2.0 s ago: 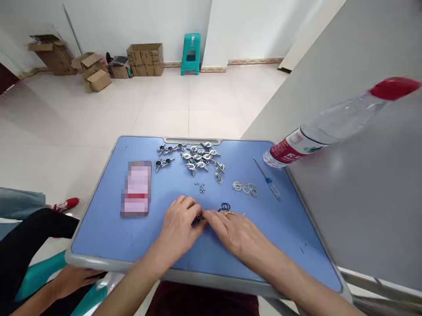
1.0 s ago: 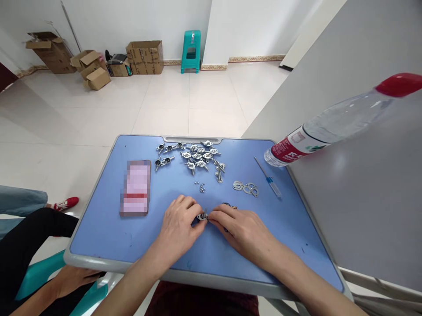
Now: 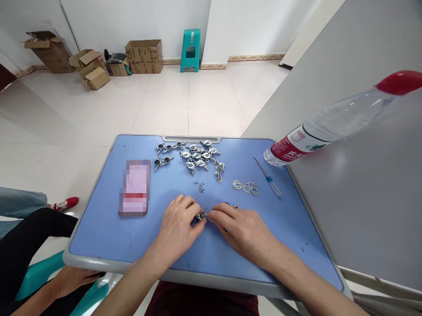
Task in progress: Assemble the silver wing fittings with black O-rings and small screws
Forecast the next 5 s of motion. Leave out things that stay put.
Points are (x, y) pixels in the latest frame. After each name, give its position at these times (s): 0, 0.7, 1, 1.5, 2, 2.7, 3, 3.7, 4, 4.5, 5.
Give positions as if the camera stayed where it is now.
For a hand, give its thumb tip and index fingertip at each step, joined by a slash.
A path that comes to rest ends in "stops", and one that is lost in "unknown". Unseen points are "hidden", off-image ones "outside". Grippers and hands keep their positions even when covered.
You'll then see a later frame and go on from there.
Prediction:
small purple screwdriver: hidden hidden (250, 201) (232, 205) (220, 210) (217, 213) (216, 214) (219, 213) stops
right hand: (220, 216)/(209, 219) (220, 221)/(209, 225) (245, 201)/(229, 197) (229, 196)/(223, 197) (222, 207)/(215, 207) (212, 215)/(206, 218) (220, 211)/(207, 208) (218, 213)/(207, 205) (218, 216)/(210, 212) (222, 211)/(212, 202) (223, 215)/(210, 206)

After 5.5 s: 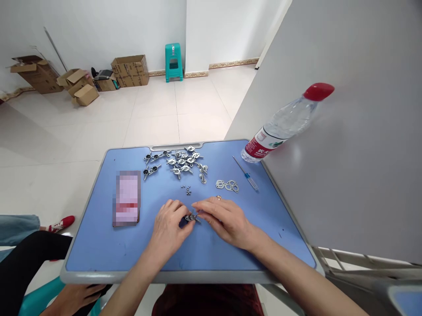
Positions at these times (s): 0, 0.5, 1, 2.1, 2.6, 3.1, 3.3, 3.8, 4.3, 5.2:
small purple screwdriver: (202, 213) (206, 215) (194, 206) (210, 200) hidden hidden hidden hidden hidden hidden
left hand: (189, 218)/(190, 220) (186, 216)/(186, 218) (188, 229)/(179, 237) (186, 216)/(191, 219) (187, 216)/(191, 218) (185, 215)/(191, 218) (184, 214)/(191, 218) (185, 217)/(192, 215) (185, 217)/(191, 218) (185, 219)/(190, 219)
right hand: (203, 214)/(192, 208) (206, 218)/(199, 215) (196, 208)/(189, 207) (212, 201)/(201, 196) (201, 220)/(204, 227) (203, 218)/(196, 226) (201, 223)/(195, 226) (201, 224)/(195, 228) (201, 223)/(205, 233) (203, 192)/(195, 193)

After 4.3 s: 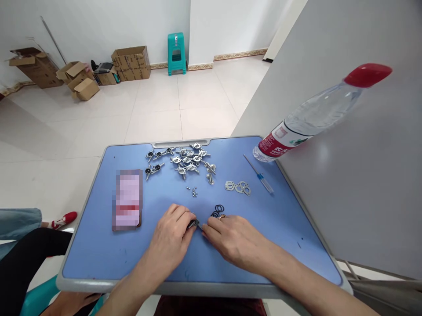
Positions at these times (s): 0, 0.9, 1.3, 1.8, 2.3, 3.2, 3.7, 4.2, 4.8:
small purple screwdriver: hidden hidden hidden (213, 221) (203, 229) (207, 231) (208, 226) (213, 221) (206, 232)
right hand: (210, 229)/(213, 240) (211, 194)/(202, 195) (209, 196)/(203, 198) (208, 217)/(202, 220) (208, 219)/(202, 228) (210, 223)/(200, 228) (209, 220)/(199, 225) (210, 218)/(202, 224) (207, 220)/(201, 228)

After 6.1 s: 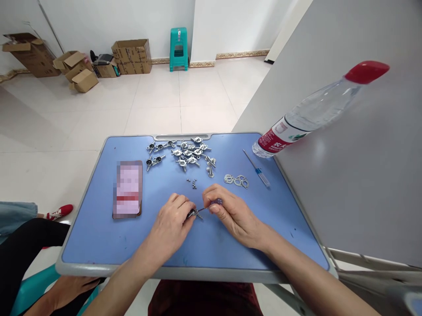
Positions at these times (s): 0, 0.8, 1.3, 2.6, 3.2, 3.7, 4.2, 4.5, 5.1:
small purple screwdriver: (211, 205) hidden hidden hidden hidden hidden hidden (204, 210) (208, 203)
right hand: (211, 206)/(208, 214) (209, 212)/(186, 203) (210, 213)/(189, 202) (208, 212)/(193, 208) (203, 210)/(195, 207) (201, 211)/(198, 211) (205, 216)/(189, 211) (209, 207)/(197, 206) (212, 203)/(200, 196)

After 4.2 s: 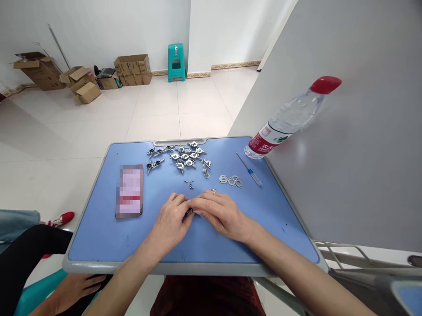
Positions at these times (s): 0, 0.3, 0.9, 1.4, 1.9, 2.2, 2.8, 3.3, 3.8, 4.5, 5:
small purple screwdriver: hidden (199, 205) (202, 198) (207, 199) (201, 206) (203, 200) (201, 204) (203, 200) (200, 203) (203, 200) (200, 204)
left hand: (190, 208)/(194, 215) (191, 209)/(196, 211) (188, 206)/(195, 205) (191, 208)/(193, 207) stops
right hand: (199, 210)/(185, 205) (203, 202)/(193, 200) (206, 199)/(195, 192) (205, 199)/(197, 200) (202, 206)/(190, 204) (203, 199)/(200, 199) (205, 203)/(192, 196) (201, 200)/(200, 201) (203, 202)/(190, 194) (203, 197)/(198, 198) (200, 202)/(195, 207)

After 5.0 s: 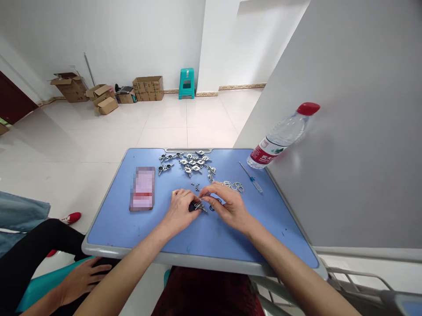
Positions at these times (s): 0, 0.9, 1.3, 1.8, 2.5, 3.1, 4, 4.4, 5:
right hand: (206, 195)/(202, 199) (200, 202)/(192, 199) (200, 199)/(195, 201) (204, 198)/(195, 198) (205, 197)/(196, 198) (204, 196)/(196, 195) (206, 200)/(192, 193) (206, 195)/(196, 196) (206, 195)/(198, 200)

